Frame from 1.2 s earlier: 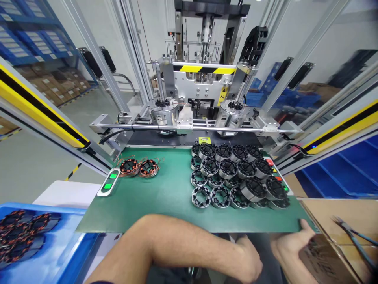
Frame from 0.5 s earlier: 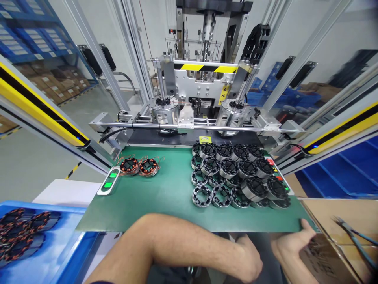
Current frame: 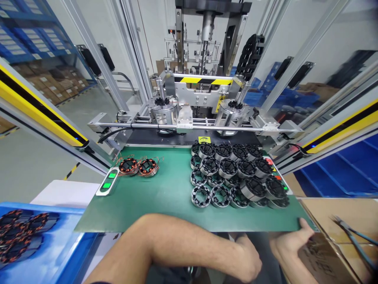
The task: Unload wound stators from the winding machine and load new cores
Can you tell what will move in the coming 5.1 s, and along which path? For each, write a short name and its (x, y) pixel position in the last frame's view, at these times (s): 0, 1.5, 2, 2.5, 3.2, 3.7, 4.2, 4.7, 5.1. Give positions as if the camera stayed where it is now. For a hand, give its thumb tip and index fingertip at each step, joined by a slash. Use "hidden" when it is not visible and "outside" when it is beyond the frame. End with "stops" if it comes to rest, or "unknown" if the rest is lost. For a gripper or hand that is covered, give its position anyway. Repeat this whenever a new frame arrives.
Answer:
left hand: (246, 273)/(248, 270) (244, 271)/(247, 270) (245, 270)/(248, 269) (245, 271)/(248, 269) (245, 269)/(247, 268) (243, 268)/(246, 270) (244, 271)/(247, 272) (243, 264)/(247, 272) (245, 264)/(247, 269)

